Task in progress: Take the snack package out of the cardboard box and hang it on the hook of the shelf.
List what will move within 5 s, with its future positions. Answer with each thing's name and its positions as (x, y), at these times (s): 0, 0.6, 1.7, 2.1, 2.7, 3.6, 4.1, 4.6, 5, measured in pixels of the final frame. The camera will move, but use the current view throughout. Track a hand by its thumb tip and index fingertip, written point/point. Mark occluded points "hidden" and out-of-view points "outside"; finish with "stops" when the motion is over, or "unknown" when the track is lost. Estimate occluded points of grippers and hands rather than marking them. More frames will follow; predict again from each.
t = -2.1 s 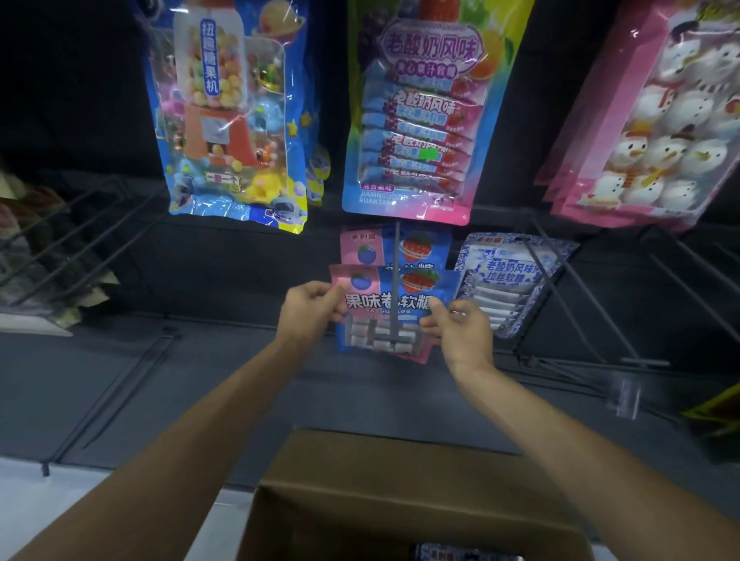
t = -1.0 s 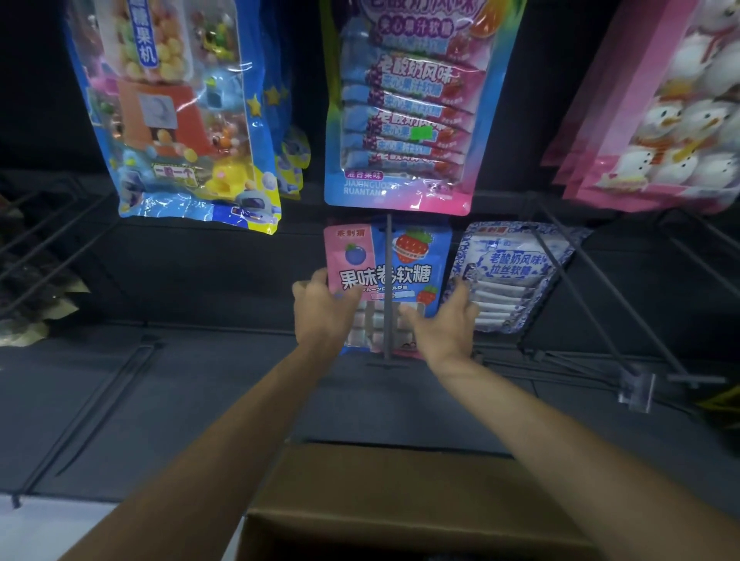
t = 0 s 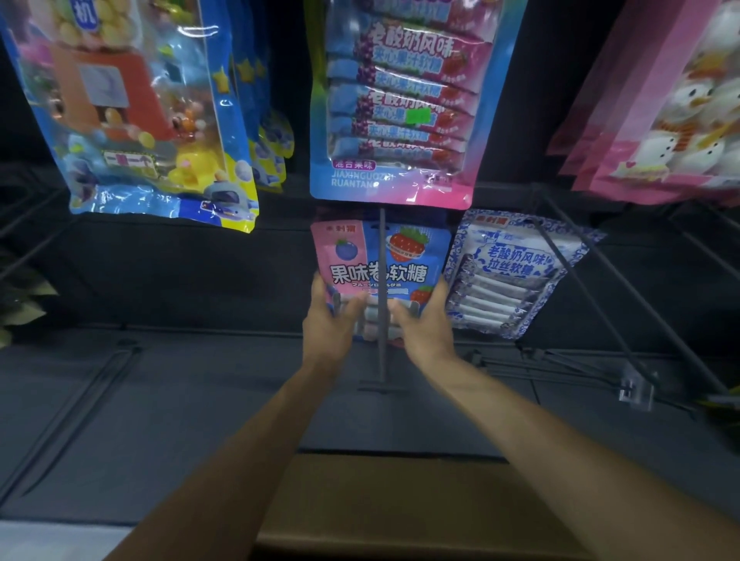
left hand: (366, 292)/(345, 273) (344, 310)/(335, 289) (353, 348)/(314, 309) (356, 327)/(337, 288) (365, 350)/(333, 305) outside outside outside outside
right hand: (386, 301)/(419, 274) (414, 323)/(427, 299) (410, 356)/(435, 294) unknown

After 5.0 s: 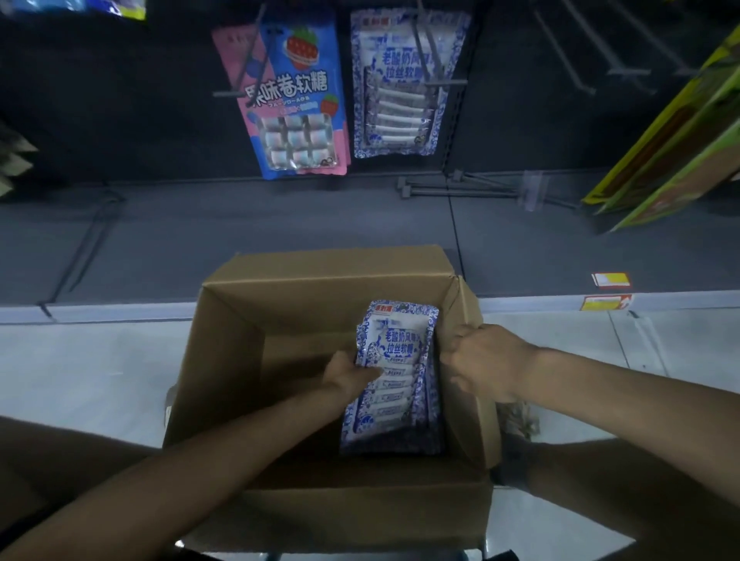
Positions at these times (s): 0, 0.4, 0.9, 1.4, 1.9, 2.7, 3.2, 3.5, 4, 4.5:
blue and white yogurt candy pack: (388, 372) (344, 335) (338, 242) (401, 224) (426, 218) (418, 203) (421, 199) (418, 203) (423, 215) (416, 170)
left hand: (380, 371)/(374, 364) (331, 328)/(325, 324) (315, 247)/(320, 239) (373, 199)/(377, 206) (402, 137)/(407, 175) (405, 121)/(382, 148) (409, 112)/(385, 144) (406, 106)/(380, 146) (398, 110)/(376, 145) (383, 189)/(371, 169)
right hand: (450, 370)/(449, 355) (421, 363)/(424, 350) (396, 192)/(387, 217) (444, 142)/(428, 157) (470, 146)/(464, 149) (459, 128)/(455, 138) (463, 125)/(460, 138) (455, 134)/(452, 152) (447, 254)/(442, 224) (440, 187)/(449, 184)

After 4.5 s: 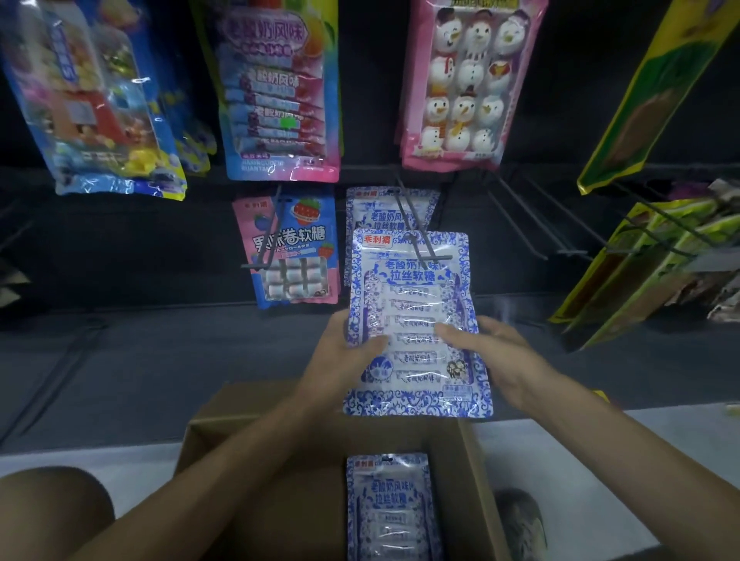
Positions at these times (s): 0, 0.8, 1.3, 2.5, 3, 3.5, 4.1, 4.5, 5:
blue and white yogurt candy pack: (414, 323) (399, 287) (396, 268) (392, 236) (392, 232) (393, 237) (391, 238) (390, 237) (389, 246)
left hand: (383, 334)/(370, 315) (375, 328)/(360, 292) (370, 297)/(361, 299) (364, 224)/(339, 213) (367, 223)/(339, 200) (368, 235)/(342, 222) (368, 244)/(337, 229) (369, 245)/(337, 233) (384, 300)/(358, 276)
right hand: (433, 332)/(439, 325) (413, 299)/(439, 294) (409, 273)/(418, 275) (406, 241)/(435, 220) unknown

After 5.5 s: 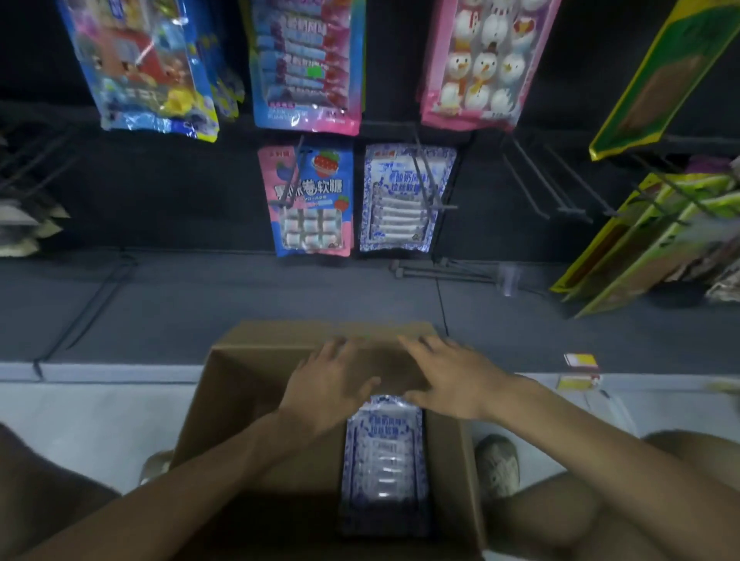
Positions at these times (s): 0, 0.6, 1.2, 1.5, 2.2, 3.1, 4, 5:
blue and white yogurt candy pack: (386, 465) (389, 457) (389, 451) (397, 452) (346, 405) (364, 347) (412, 304) (420, 276)
left hand: (378, 376)/(361, 341) (365, 486)/(356, 440) (383, 446)/(369, 450) (397, 457)/(386, 452) (344, 409)/(335, 396) (353, 368)/(351, 351) (413, 243)/(401, 275) (414, 217)/(408, 230)
right hand: (402, 392)/(398, 326) (473, 480)/(466, 453) (446, 454)/(453, 449) (441, 450)/(441, 438) (436, 435)/(435, 439) (396, 289)/(396, 297) (450, 255)/(443, 257) (456, 229)/(460, 230)

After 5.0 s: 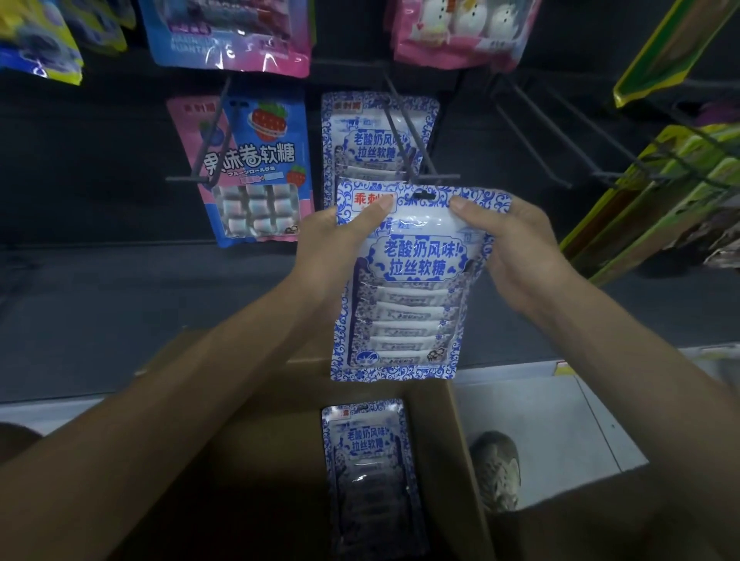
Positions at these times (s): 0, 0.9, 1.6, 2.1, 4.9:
blue and white yogurt candy pack: (412, 281) (406, 281) (415, 307) (410, 261) (378, 171)
left hand: (397, 194)/(387, 211) (393, 194)/(384, 220) (389, 181)/(363, 214) (387, 314)/(359, 282) (362, 155)/(318, 145)
right hand: (452, 208)/(454, 207) (447, 213)/(444, 211) (435, 310)/(431, 289) (425, 241)/(441, 257) (380, 166)/(436, 118)

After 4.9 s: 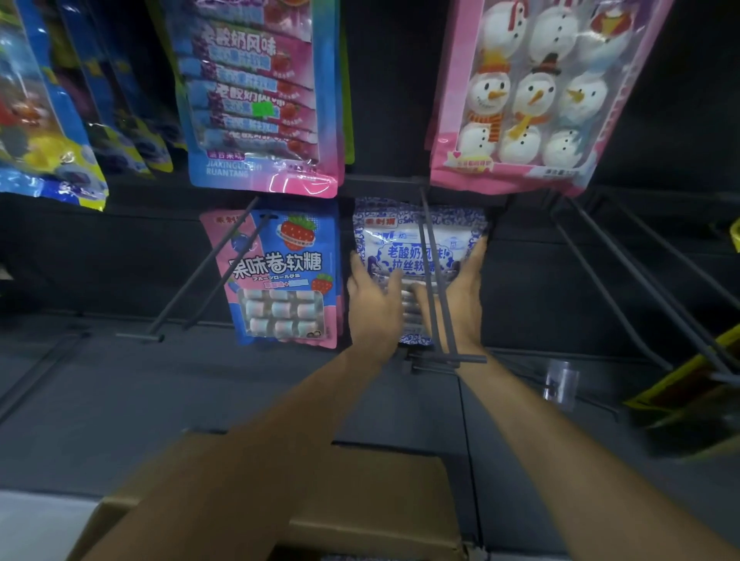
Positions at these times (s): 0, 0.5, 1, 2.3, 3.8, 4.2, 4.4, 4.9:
blue and white yogurt candy pack: (416, 278) (413, 275) (413, 277) (405, 309) stops
left hand: (395, 267)/(350, 252) (393, 280)/(350, 248) (393, 288)/(347, 262) outside/(327, 474) outside outside outside outside
right hand: (414, 280)/(482, 233) (429, 271)/(473, 252) (431, 274)/(479, 253) outside/(407, 461) outside outside outside outside

